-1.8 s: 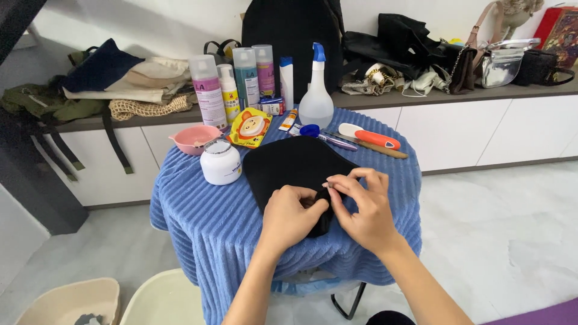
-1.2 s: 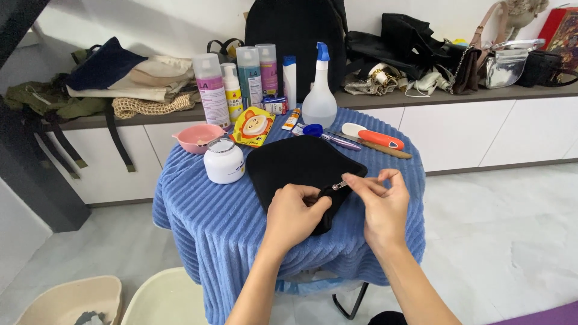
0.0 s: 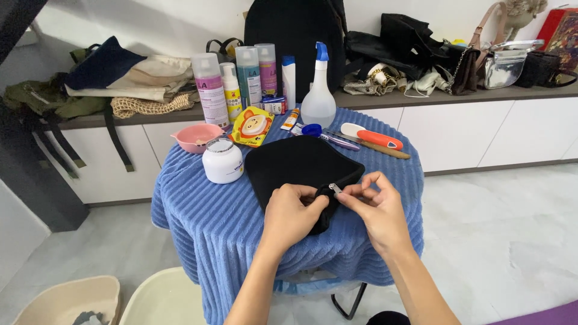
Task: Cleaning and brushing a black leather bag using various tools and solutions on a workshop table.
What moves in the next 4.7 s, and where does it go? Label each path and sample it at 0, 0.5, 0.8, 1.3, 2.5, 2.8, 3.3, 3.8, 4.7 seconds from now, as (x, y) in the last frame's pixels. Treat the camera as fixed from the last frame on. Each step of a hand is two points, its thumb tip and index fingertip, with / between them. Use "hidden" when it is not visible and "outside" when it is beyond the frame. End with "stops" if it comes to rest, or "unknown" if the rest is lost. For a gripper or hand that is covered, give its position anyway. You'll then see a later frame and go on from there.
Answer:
black zippered pouch: (299, 173) (299, 173) (300, 173) (301, 172) (269, 188) (253, 143) (314, 170) (313, 173) (297, 221)
left hand: (321, 202)/(323, 201) (322, 203)/(319, 207) (323, 201)/(308, 217) (324, 201)/(308, 218) (199, 198)/(206, 188) (168, 147)/(170, 134) (241, 162)/(231, 148) (241, 172)/(233, 149) (251, 133)/(245, 146)
right hand: (337, 197)/(362, 188) (367, 184)/(377, 185) (356, 201)/(368, 167) (354, 203)/(362, 166) (359, 191)/(355, 168) (380, 157)/(385, 151) (372, 174)/(375, 159) (387, 165)/(377, 155) (337, 198)/(326, 176)

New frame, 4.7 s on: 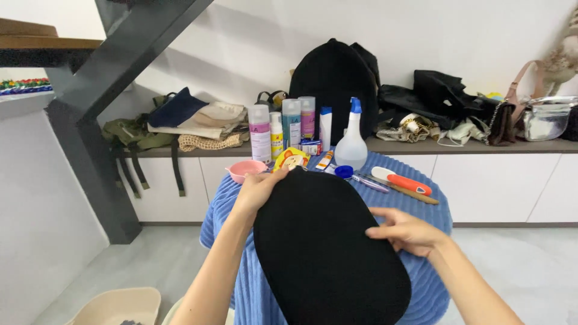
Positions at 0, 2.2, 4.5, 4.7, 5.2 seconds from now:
black zippered pouch: (327, 248) hidden hidden hidden (455, 253)
black mesh tote bag: (443, 94) (443, 94) (463, 98) (474, 98) (462, 142)
left hand: (293, 169)/(287, 179) (406, 230)/(399, 234) (449, 86)/(449, 82) (452, 73)/(456, 73) (432, 75)/(432, 62)

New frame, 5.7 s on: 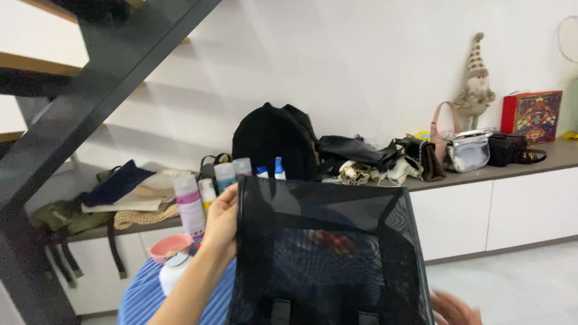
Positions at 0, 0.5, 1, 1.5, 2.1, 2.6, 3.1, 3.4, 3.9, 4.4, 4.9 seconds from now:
black mesh tote bag: (327, 257) (306, 267) (299, 264) (301, 258) (300, 266) (299, 261) (297, 262) (297, 269) stops
left hand: (253, 198)/(252, 182) (230, 253)/(230, 231) (231, 261)/(218, 224) (225, 240)/(215, 188) (245, 297)/(254, 251) (254, 281)/(267, 260) (243, 292)/(270, 271) (257, 300)/(270, 286) (328, 293)/(321, 266) (310, 275)/(317, 260) (305, 277)/(315, 258)
right hand: (476, 304)/(441, 293) (365, 236)/(360, 225) (390, 211)/(362, 223) (402, 226)/(393, 262) (362, 236)/(386, 273) (388, 251)/(389, 280) (368, 286)/(373, 267) (358, 286)/(365, 262) (355, 287)/(353, 276) (341, 274)/(354, 256) (346, 266)/(353, 256)

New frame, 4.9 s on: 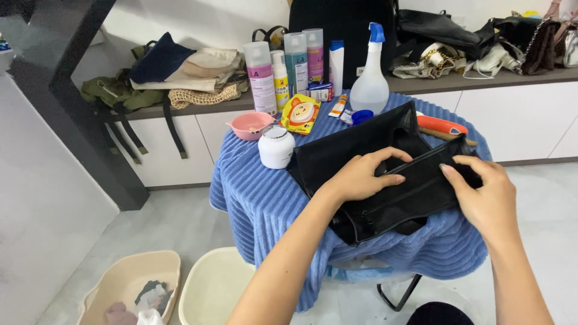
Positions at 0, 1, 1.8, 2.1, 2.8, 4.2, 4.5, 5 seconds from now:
left hand: (402, 178)/(411, 160) (400, 180)/(410, 161) (388, 185)/(394, 177) (389, 187)/(394, 178) (392, 190)/(396, 176) (328, 131)/(340, 137) (283, 148)/(252, 110) (295, 167)/(270, 135)
right hand: (445, 169)/(451, 159) (405, 201)/(416, 179) (371, 229)/(370, 211) (377, 224)/(374, 213) (439, 192)/(440, 198) (437, 216)/(429, 212) (470, 62)/(456, 68) (334, 191)/(334, 155)

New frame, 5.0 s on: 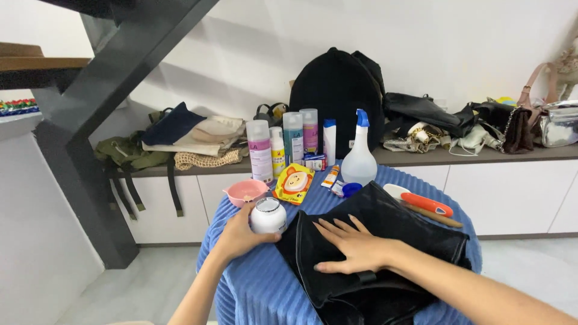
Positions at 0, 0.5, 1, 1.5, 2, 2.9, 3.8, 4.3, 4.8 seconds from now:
white Vaseline jar: (268, 218) (278, 163) (310, 186) (309, 186) (314, 194) (305, 191) (296, 181) (300, 185) (296, 181)
blue jar lid: (352, 190) (352, 190) (346, 174) (339, 156) (319, 165) (314, 179) (302, 173) (305, 176) (307, 173)
left hand: (279, 239)/(259, 205) (296, 180)/(264, 151) (320, 202)/(299, 174) (320, 203)/(299, 174) (319, 207)/(304, 180) (309, 205)/(297, 174) (308, 200)/(287, 166) (311, 202)/(292, 168) (306, 195)/(292, 163)
right hand: (315, 270)/(318, 229) (331, 170)/(329, 165) (350, 193)/(351, 191) (335, 151)/(345, 147) (314, 160)/(330, 162) (298, 178)/(314, 175) (312, 159)/(319, 186) (297, 182)/(298, 158) (297, 174)/(295, 161)

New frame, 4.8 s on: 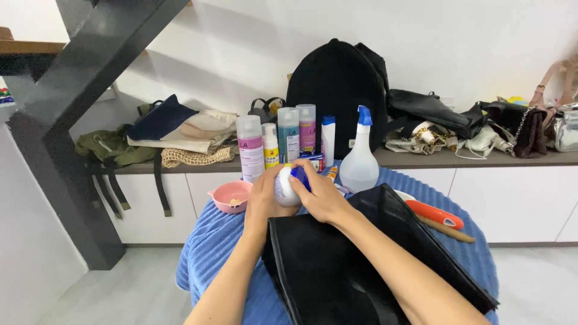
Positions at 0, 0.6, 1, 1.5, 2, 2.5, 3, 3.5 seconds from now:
black mesh tote bag: (366, 264) (366, 264) (366, 264) (375, 257) (365, 252) (346, 267) (331, 266) (331, 266)
white Vaseline jar: (288, 187) (408, 145) (399, 176) (404, 174) stops
blue jar lid: (300, 180) (426, 132) (404, 162) stops
left hand: (300, 202)/(284, 167) (301, 195)/(289, 173) (301, 201)/(297, 199) (271, 170)/(290, 191) (276, 209)/(275, 217) (282, 221)/(285, 200) (297, 194)/(295, 179) (290, 197)/(296, 183)
right hand: (289, 180)/(287, 165) (412, 124)/(425, 131) (391, 159)/(406, 165) (378, 188)/(392, 192) (381, 169)/(377, 186) (371, 212)/(361, 193) (355, 244)/(338, 223) (350, 243)/(337, 225)

